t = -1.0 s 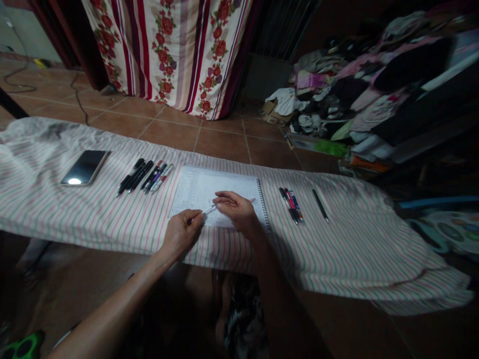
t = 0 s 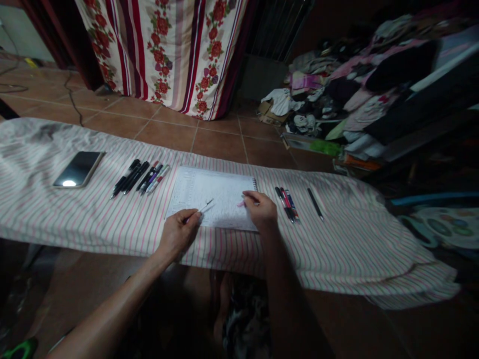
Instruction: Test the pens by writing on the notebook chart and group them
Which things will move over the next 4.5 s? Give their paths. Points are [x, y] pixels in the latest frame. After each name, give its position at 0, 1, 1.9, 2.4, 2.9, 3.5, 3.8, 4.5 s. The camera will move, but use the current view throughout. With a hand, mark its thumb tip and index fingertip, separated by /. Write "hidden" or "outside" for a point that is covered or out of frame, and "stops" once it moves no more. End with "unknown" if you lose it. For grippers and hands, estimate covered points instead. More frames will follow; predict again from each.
pink pen front barrel: [242, 202] [242, 193] [230, 192] [226, 194] [221, 195] [213, 199] stops
right hand: [246, 197]/[242, 194] [239, 197]/[244, 192] [225, 194]/[226, 195] [221, 197]/[222, 197] [215, 201]/[218, 199] [207, 205]/[211, 203] stops

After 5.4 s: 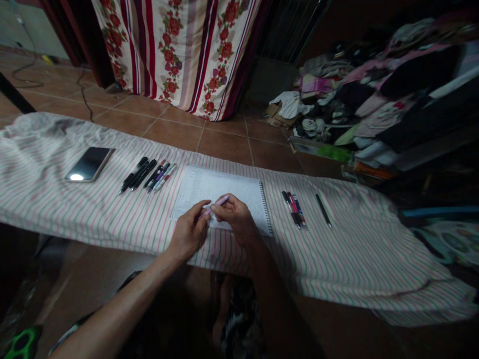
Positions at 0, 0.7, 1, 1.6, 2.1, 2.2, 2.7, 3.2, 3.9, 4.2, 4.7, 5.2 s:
pink pen front barrel: [222, 200] [220, 198] [219, 200] [216, 199] [216, 201] [216, 201] [214, 205] [216, 205] [215, 207] [214, 205] [215, 205] [216, 210]
left hand: [209, 215]/[211, 203] [209, 215]/[210, 204] [210, 214]/[211, 205] [208, 212]/[210, 208] [210, 213]/[212, 209] [210, 213]/[212, 209] [207, 215]/[211, 211] [213, 215]/[215, 213] [211, 217]/[212, 205] [209, 217]/[211, 208] [214, 216]/[214, 211] [209, 218]/[211, 207]
right hand: [211, 206]/[218, 207] [207, 202]/[218, 206] [206, 202]/[216, 206] [212, 198]/[213, 200] [217, 198]/[212, 194] [219, 196]/[213, 194] [217, 197]/[216, 199] [220, 197]/[216, 196] [217, 195]/[223, 204] [217, 194]/[221, 204] [219, 197]/[216, 196] [218, 197]/[224, 206]

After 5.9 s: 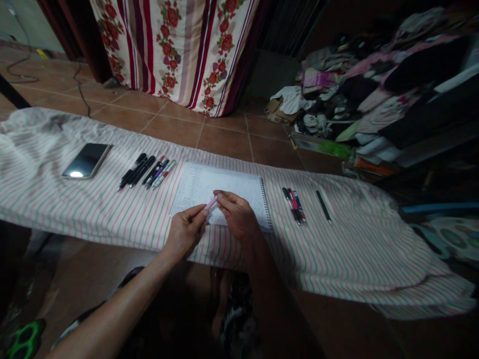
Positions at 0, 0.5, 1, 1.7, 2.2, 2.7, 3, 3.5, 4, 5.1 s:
right hand: [218, 195]/[216, 193] [216, 194]/[224, 204] [218, 195]/[215, 193] [216, 192]/[219, 201] [219, 195]/[218, 197] unknown

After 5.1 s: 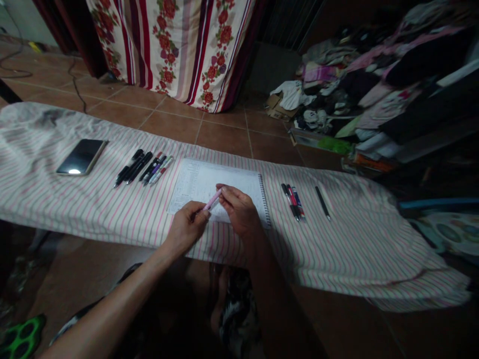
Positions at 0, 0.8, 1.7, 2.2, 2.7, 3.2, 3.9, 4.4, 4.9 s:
right hand: [222, 189]/[219, 187] [216, 189]/[213, 188] [218, 190]/[215, 187] [217, 190]/[214, 187] [216, 189]/[213, 186] [210, 192]/[210, 190] [209, 194]/[211, 190] [211, 194]/[212, 196] [209, 193]/[210, 198]

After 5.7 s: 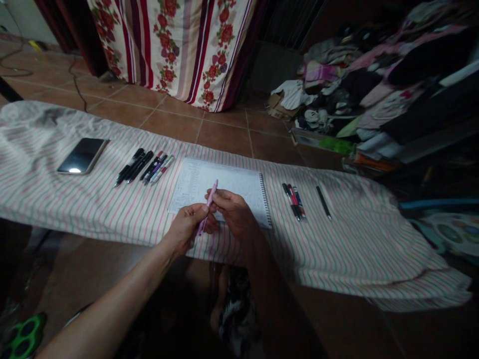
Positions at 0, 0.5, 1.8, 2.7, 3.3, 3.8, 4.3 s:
pink pen body with refill: [206, 213] [206, 214] [206, 215] [207, 217] [198, 218] [212, 204] [217, 204]
pink pen front barrel: [213, 190] [215, 190] [215, 191] [216, 193] [210, 194] [226, 190] [225, 188]
left hand: [215, 207]/[216, 214] [215, 208]/[216, 214] [215, 208]/[216, 217] [216, 209]/[217, 216] [208, 204]/[211, 212] [201, 196]/[211, 195] [218, 218]/[223, 203]
right hand: [211, 194]/[208, 195] [211, 193]/[210, 195] [214, 190]/[208, 193] [216, 190]/[212, 193] [213, 199]/[202, 191] [224, 193]/[216, 182] [220, 192]/[215, 182]

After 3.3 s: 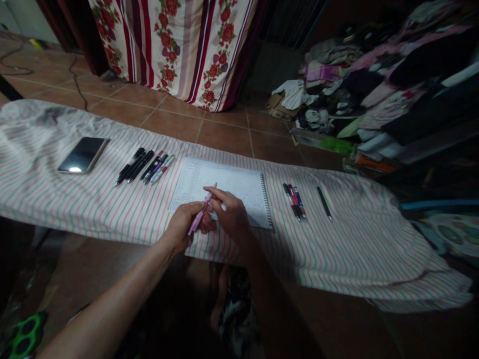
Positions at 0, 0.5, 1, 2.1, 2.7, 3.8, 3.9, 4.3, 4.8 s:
pink pen body with refill: [198, 217] [213, 203] [218, 204] [225, 215] [224, 216] [224, 216] [223, 216] [224, 212] [246, 187]
pink pen front barrel: [211, 193] [226, 190] [225, 188] [220, 186] [219, 184] [217, 185] [216, 185] [215, 186] [227, 185]
left hand: [208, 203]/[212, 212] [201, 196]/[212, 195] [219, 218]/[224, 203] [232, 240]/[233, 224] [229, 250]/[236, 225] [227, 247]/[236, 228] [226, 247]/[236, 228] [230, 256]/[244, 231] [222, 246]/[235, 228]
right hand: [214, 199]/[203, 191] [225, 193]/[216, 182] [221, 192]/[215, 182] [215, 194]/[209, 190] [214, 197]/[208, 189] [213, 198]/[207, 190] [212, 198]/[207, 189] [212, 198]/[210, 186] [235, 179]/[231, 185]

